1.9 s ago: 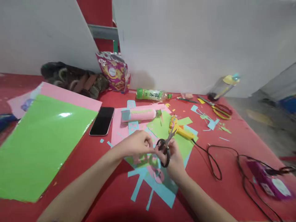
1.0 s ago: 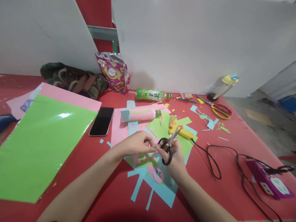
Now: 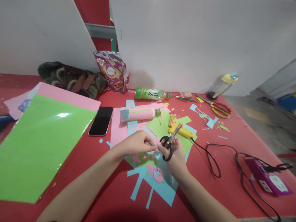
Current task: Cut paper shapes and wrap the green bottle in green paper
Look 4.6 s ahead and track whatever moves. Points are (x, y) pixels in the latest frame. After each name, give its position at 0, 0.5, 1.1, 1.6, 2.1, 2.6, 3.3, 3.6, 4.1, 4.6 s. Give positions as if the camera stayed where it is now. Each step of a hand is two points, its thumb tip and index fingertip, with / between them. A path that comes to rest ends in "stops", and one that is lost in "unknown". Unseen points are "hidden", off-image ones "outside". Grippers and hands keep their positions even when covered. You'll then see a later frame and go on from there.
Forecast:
black-handled scissors: (170, 142) (172, 142) (169, 142) (172, 141) (170, 142) (162, 147) (161, 144) (159, 147) (157, 149) (157, 148)
small pink and green paper piece: (157, 144) (159, 143) (158, 145) (159, 142) (158, 142) (154, 150) (151, 134) (149, 129) (151, 134) (151, 134)
left hand: (155, 148)/(151, 154) (158, 147)/(156, 153) (159, 145)/(153, 151) (157, 143)/(153, 148) (159, 141)/(153, 148) (154, 153)/(148, 157) (150, 133)/(144, 139) (148, 127)/(143, 133) (151, 132)/(146, 139) (150, 132)/(142, 140)
right hand: (159, 144)/(169, 142) (161, 143)/(171, 141) (159, 144)/(170, 143) (161, 143)/(171, 141) (161, 143)/(171, 142) (152, 155)/(164, 148) (156, 150)/(164, 144) (160, 155)/(160, 146) (162, 160)/(157, 150) (161, 159)/(157, 151)

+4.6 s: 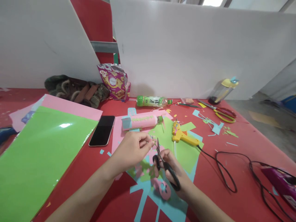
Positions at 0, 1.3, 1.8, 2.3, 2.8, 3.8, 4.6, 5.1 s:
small pink and green paper piece: (155, 143) (155, 144) (155, 144) (155, 144) (154, 146) (152, 146) stops
left hand: (153, 141)/(145, 150) (153, 144)/(142, 151) (152, 144)/(145, 152) (152, 143)/(141, 151) (152, 145)/(142, 152) (150, 146)/(142, 153) (148, 147)/(141, 155) (151, 149)/(141, 155)

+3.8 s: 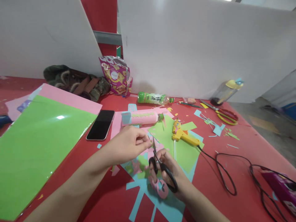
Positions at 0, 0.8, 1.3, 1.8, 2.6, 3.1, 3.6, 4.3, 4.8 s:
black-handled scissors: (158, 160) (157, 161) (157, 160) (157, 161) (162, 158) (162, 157) (163, 157) stops
small pink and green paper piece: (152, 143) (152, 144) (152, 145) (152, 145) (157, 146) (160, 147) (160, 147) (163, 147) (163, 144)
left hand: (150, 142)/(141, 149) (148, 143)/(140, 151) (151, 145)/(140, 151) (151, 144)/(141, 151) (158, 143)/(144, 148) (159, 142)/(150, 150) (158, 142)/(149, 150) (162, 141)/(156, 152) (163, 141)/(160, 154)
right hand: (165, 175)/(159, 162) (163, 174)/(158, 162) (165, 174)/(159, 163) (164, 173)/(159, 162) (169, 167)/(161, 159) (167, 166)/(161, 158) (168, 166)/(162, 158) (168, 166)/(164, 158) (166, 164)/(164, 157)

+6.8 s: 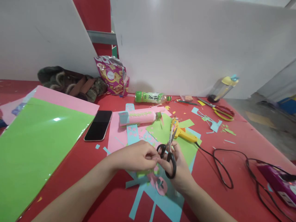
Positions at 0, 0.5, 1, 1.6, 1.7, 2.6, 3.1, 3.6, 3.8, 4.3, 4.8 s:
black-handled scissors: (169, 152) (169, 151) (171, 149) (166, 150) (162, 153) (160, 155) stops
small pink and green paper piece: (157, 159) (159, 155) (160, 153) (156, 144) (154, 138) stops
left hand: (152, 162)/(148, 168) (157, 152)/(153, 159) (157, 152)/(153, 159) (156, 141)/(146, 148) (154, 136)/(145, 144) (152, 140)/(148, 146) stops
right hand: (157, 159)/(168, 150) (159, 156)/(169, 149) (160, 153)/(171, 148) (157, 156)/(168, 150) (156, 162)/(166, 153) (166, 168)/(160, 157) (169, 169)/(159, 157) (168, 168)/(159, 156) (168, 167)/(159, 157) (168, 167)/(160, 158) (168, 168)/(160, 160)

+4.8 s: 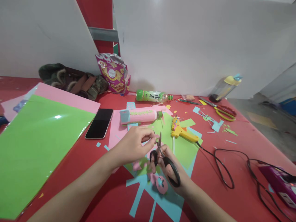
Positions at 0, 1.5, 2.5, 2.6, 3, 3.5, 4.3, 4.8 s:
left hand: (155, 138)/(150, 146) (153, 140)/(148, 148) (153, 141)/(145, 147) (153, 141)/(146, 148) (155, 141)/(148, 149) (155, 141)/(142, 144) (153, 142)/(144, 146) (154, 143)/(145, 147)
right hand: (170, 167)/(161, 159) (167, 170)/(161, 160) (165, 172)/(161, 160) (166, 171)/(161, 159) (166, 171)/(161, 160) (168, 168)/(162, 157) (167, 169)/(161, 159) (168, 167)/(160, 157)

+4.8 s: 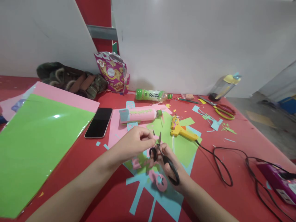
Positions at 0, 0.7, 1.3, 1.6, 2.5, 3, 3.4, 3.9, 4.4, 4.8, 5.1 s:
black-handled scissors: (161, 154) (164, 152) (163, 152) (163, 152) (164, 151) (165, 152) (165, 153) (165, 153) (164, 153) (176, 150) (171, 154)
small pink and green paper piece: (157, 140) (158, 139) (158, 138) (158, 138) (159, 138) (160, 138) (161, 139) (161, 139) (161, 142) (162, 153) (159, 161)
left hand: (153, 142)/(145, 146) (159, 139)/(152, 148) (158, 138)/(152, 147) (157, 140)/(151, 148) (160, 137)/(151, 149) (161, 138)/(154, 151) (163, 138)/(157, 151) (162, 139)/(156, 152) (161, 138)/(152, 150) (159, 155)/(149, 160) (153, 163)/(148, 167)
right hand: (168, 165)/(159, 156) (171, 160)/(162, 154) (171, 163)/(160, 155) (170, 164)/(160, 155) (170, 160)/(164, 154) (169, 161)/(163, 154) (169, 161)/(164, 155) (166, 160)/(165, 155) (163, 159)/(167, 153) (164, 155)/(175, 147) (158, 164)/(171, 151)

